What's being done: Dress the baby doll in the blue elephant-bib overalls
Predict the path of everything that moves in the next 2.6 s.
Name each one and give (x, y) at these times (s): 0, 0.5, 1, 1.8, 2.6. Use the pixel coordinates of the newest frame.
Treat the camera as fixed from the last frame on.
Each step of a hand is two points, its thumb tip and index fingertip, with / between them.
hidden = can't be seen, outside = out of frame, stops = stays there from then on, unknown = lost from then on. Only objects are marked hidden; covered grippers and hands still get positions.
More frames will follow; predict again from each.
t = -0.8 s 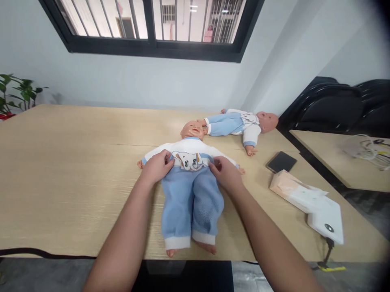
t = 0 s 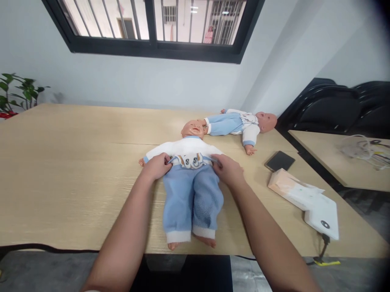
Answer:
blue elephant-bib overalls: (193, 185) (193, 184) (191, 183) (191, 183) (187, 173)
baby doll in white top: (192, 166) (192, 166) (191, 165) (192, 165) (190, 158)
left hand: (169, 164)/(168, 163) (171, 159)/(169, 158) (169, 149)/(169, 144) (163, 175)/(166, 172) (175, 158)/(172, 153)
right hand: (215, 163)/(211, 157) (210, 160)/(209, 154) (217, 158)/(216, 155) (214, 173)/(209, 168) (211, 161)/(211, 160)

